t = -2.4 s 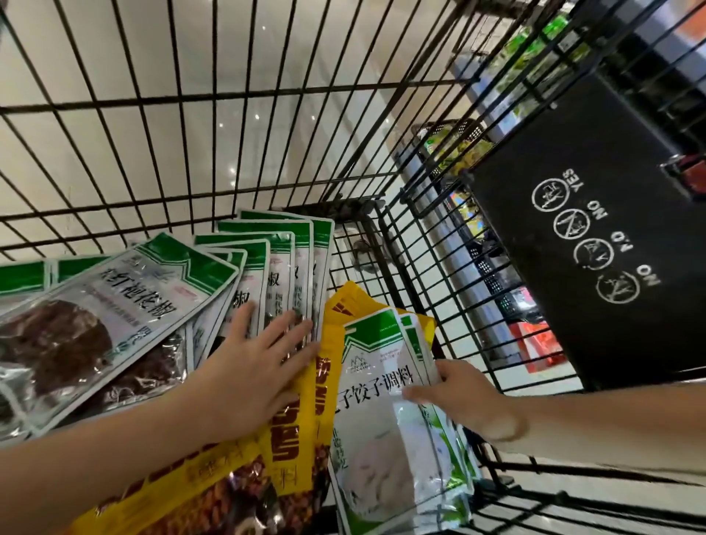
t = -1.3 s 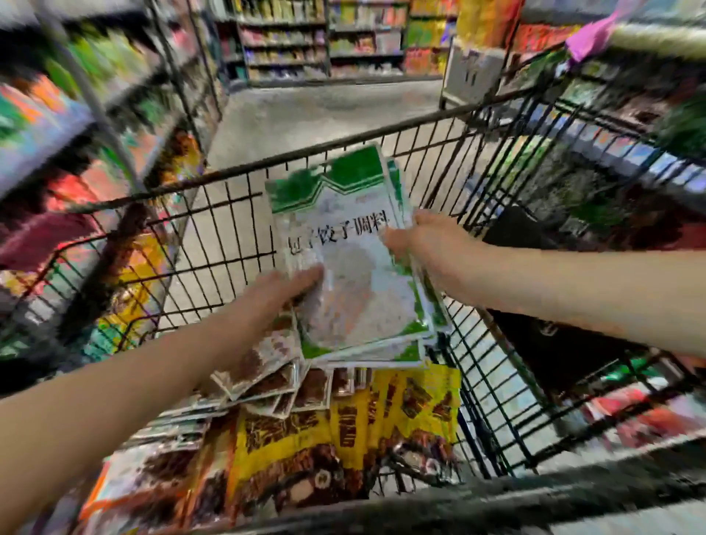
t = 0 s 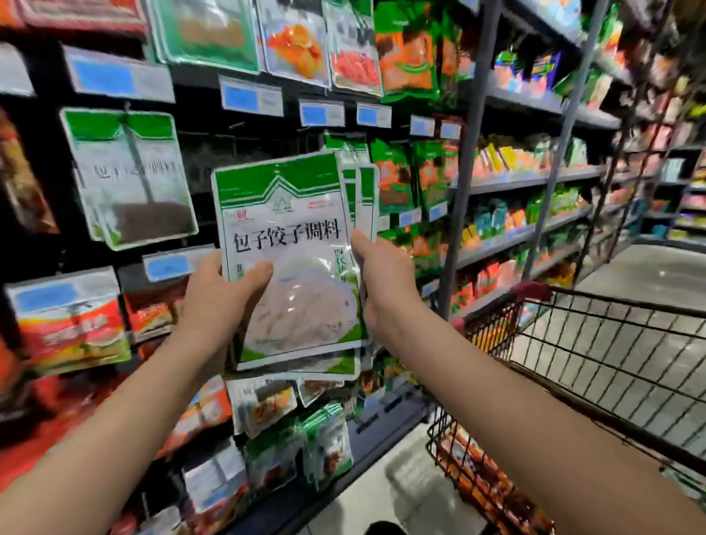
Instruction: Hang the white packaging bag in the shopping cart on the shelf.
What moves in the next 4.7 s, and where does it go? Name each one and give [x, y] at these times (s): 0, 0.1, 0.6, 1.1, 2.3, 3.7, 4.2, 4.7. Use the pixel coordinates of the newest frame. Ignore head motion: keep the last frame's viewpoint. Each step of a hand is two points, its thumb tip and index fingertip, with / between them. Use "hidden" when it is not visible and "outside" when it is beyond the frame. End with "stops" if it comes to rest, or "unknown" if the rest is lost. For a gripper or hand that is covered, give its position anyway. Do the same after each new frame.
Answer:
white and green dumpling seasoning packet: [289, 260] [257, 263] [127, 258] [74, 262] [84, 241] [50, 228] [63, 209] [58, 207]
white and green dumpling seasoning packet: hidden hidden [228, 243] [172, 191] [117, 140] hidden hidden hidden
white and green dumpling seasoning packet: hidden hidden hidden hidden [158, 228] [157, 177] hidden hidden
white and green dumpling seasoning packet: hidden hidden hidden hidden hidden [139, 254] [164, 191] [153, 177]
left hand: [283, 257]/[267, 248] [248, 262]/[235, 245] [113, 274]/[111, 257] [51, 273]/[48, 255] [58, 251]/[53, 234] [24, 235]/[19, 216] [48, 218]/[30, 204] [29, 212]/[21, 195]
right hand: [351, 242]/[361, 262] [323, 240]/[324, 261] [220, 198]/[206, 221] [200, 161]/[211, 181] [148, 197]/[155, 226] [176, 145]/[175, 154] [184, 163]/[188, 179] [181, 153]/[191, 162]

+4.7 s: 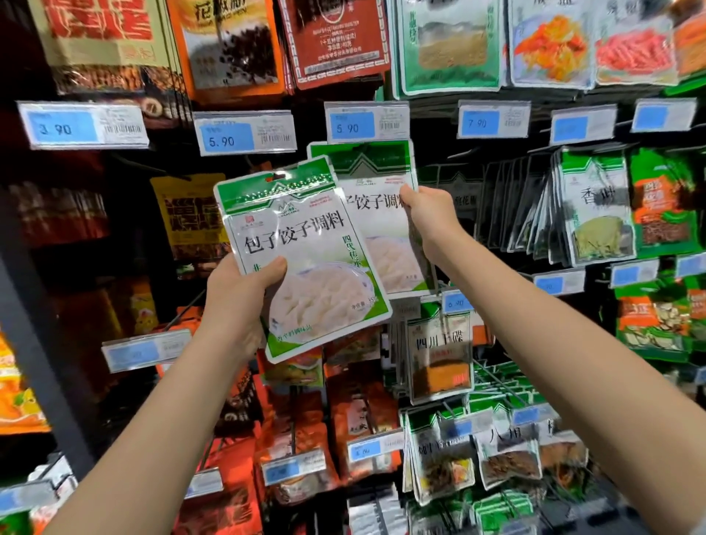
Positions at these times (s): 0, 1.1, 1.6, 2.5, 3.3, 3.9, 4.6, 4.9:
white and green dumpling seasoning packet: [302, 258] [366, 239] [367, 227] stops
left hand: [280, 260]/[276, 243] [346, 232]/[347, 224] [348, 224]/[330, 225] [569, 334]/[562, 314] outside outside outside outside
right hand: [404, 192]/[416, 204] [402, 208]/[395, 231] [399, 200]/[413, 218] [604, 356]/[585, 359] unknown

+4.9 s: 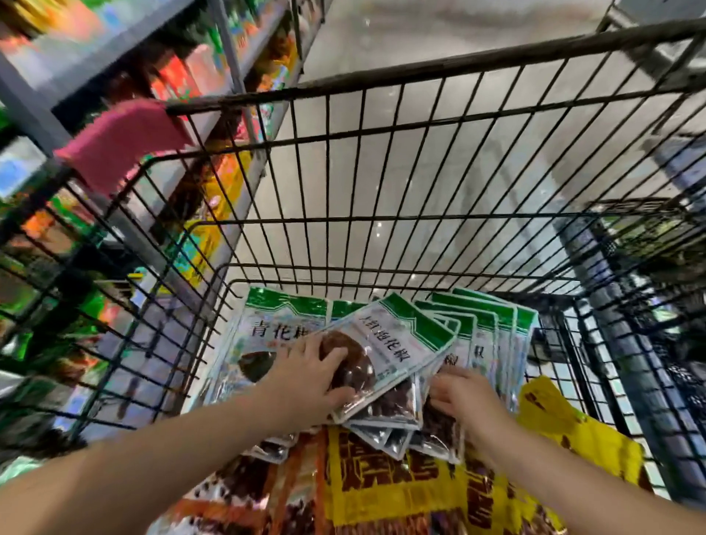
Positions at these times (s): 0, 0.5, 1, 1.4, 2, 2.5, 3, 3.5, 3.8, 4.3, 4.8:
white and green red peppercorn packet: [373, 355] [412, 366] [461, 302] [474, 172] hidden hidden hidden hidden hidden hidden hidden
left hand: [354, 387]/[344, 344] [389, 388]/[381, 356] [400, 278]/[362, 280] [357, 105]/[262, 102] unknown
right hand: [423, 382]/[428, 373] [421, 360]/[427, 355] [483, 303]/[483, 274] [594, 197]/[537, 142] unknown

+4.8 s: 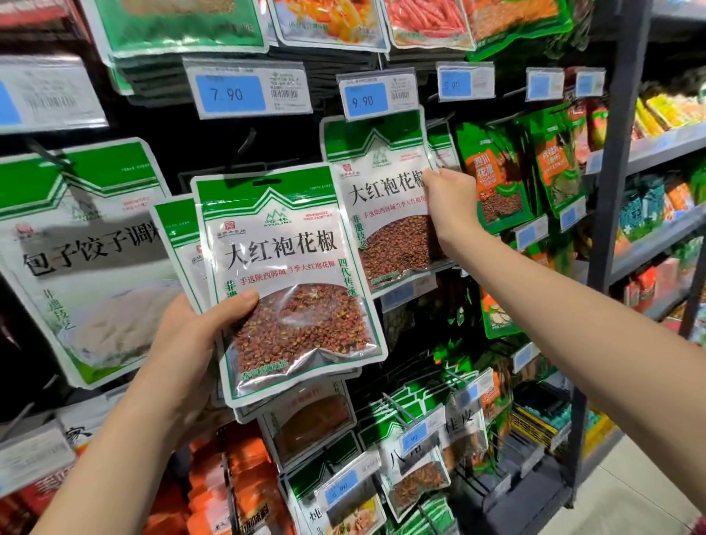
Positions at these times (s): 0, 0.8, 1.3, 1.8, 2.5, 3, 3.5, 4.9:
white and green red peppercorn packet: [289, 282] [288, 285] [308, 280] [325, 271] [277, 274] [278, 281] [273, 285] [265, 299]
white and green red peppercorn packet: [388, 199] [374, 197] [321, 161] [321, 161] hidden hidden hidden hidden
white and green red peppercorn packet: hidden hidden hidden [402, 257] [391, 218] [380, 201] [370, 210] [350, 239]
left hand: [271, 303]/[260, 281] [259, 303]/[260, 283] [278, 298]/[275, 279] [309, 284]/[299, 276] [247, 295]/[253, 279] [247, 299]/[252, 282] [240, 302]/[245, 285] [231, 313]/[234, 299]
right hand: [425, 183]/[442, 192] [419, 166]/[422, 180] [355, 268]/[339, 280] [382, 251]/[385, 264] [431, 189]/[423, 194] [429, 172]/[433, 187] [427, 190]/[447, 188] [440, 185]/[453, 198]

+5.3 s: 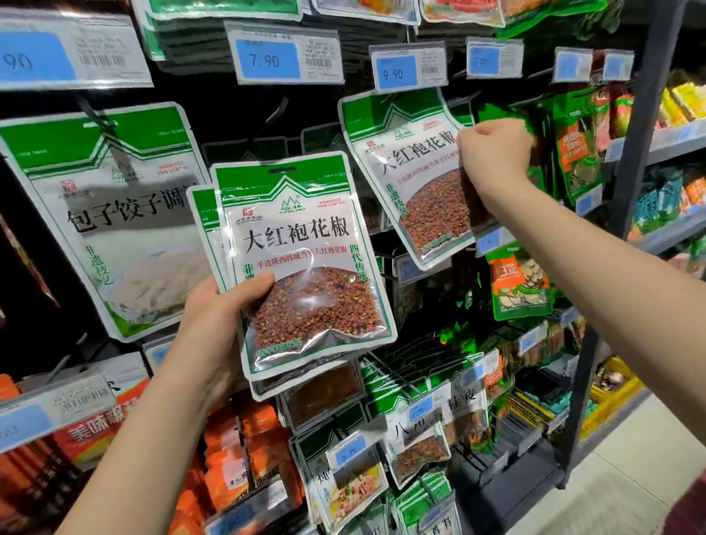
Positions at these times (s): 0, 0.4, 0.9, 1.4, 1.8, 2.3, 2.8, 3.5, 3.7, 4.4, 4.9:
white and green red peppercorn packet: [302, 265] [302, 262] [299, 260] [347, 261] [296, 250] [297, 253] [290, 256] [287, 263] [289, 262] [295, 262] [408, 197]
white and green red peppercorn packet: [417, 176] [416, 169] [350, 176] [350, 176] [350, 176] [350, 176] [350, 176] [350, 176] [350, 176] hidden hidden
white and green red peppercorn packet: hidden hidden hidden hidden [404, 237] [421, 181] [412, 167] [432, 152] [431, 158] [362, 177] hidden
left hand: [272, 277]/[277, 263] [270, 274]/[274, 258] [270, 274]/[272, 263] [355, 268]/[327, 247] [294, 266]/[282, 247] [286, 265]/[278, 247] [281, 263]/[272, 248] [278, 272]/[271, 253] [280, 271]/[271, 253] [274, 266]/[277, 263] [388, 201]/[386, 200]
right hand: [471, 143]/[484, 149] [469, 138]/[470, 142] [415, 166]/[423, 166] [371, 252]/[380, 262] [438, 207]/[424, 222] [455, 157]/[470, 185] [441, 143]/[443, 162] [442, 140]/[444, 147] [438, 146]/[441, 156] [402, 168]/[411, 165] [440, 181]/[438, 190]

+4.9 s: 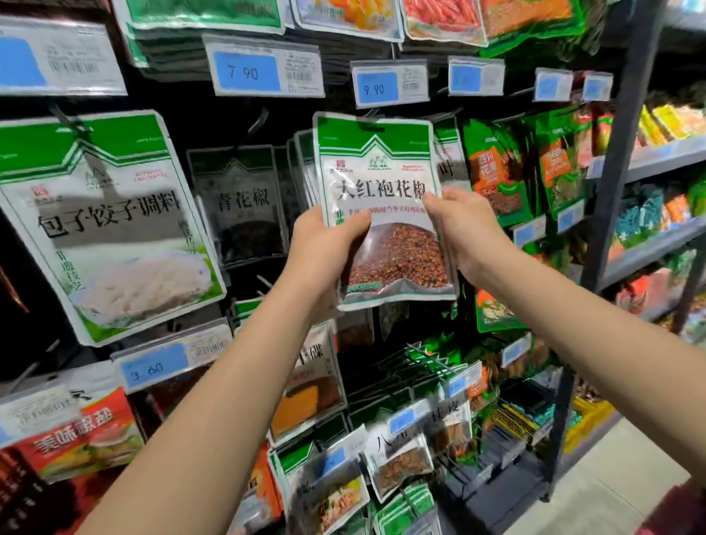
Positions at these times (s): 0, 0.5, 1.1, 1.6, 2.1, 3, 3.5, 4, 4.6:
white and green red peppercorn packet: [384, 210] [397, 197] [392, 187] [357, 194] [364, 194] hidden hidden hidden hidden
left hand: [366, 213]/[365, 212] [381, 198]/[374, 195] [375, 187]/[371, 188] [343, 209]/[331, 211] [511, 276]/[492, 269] outside outside outside outside
right hand: [420, 194]/[420, 202] [426, 178]/[425, 193] [427, 170]/[430, 172] [387, 185]/[391, 186] [555, 282]/[541, 303] unknown

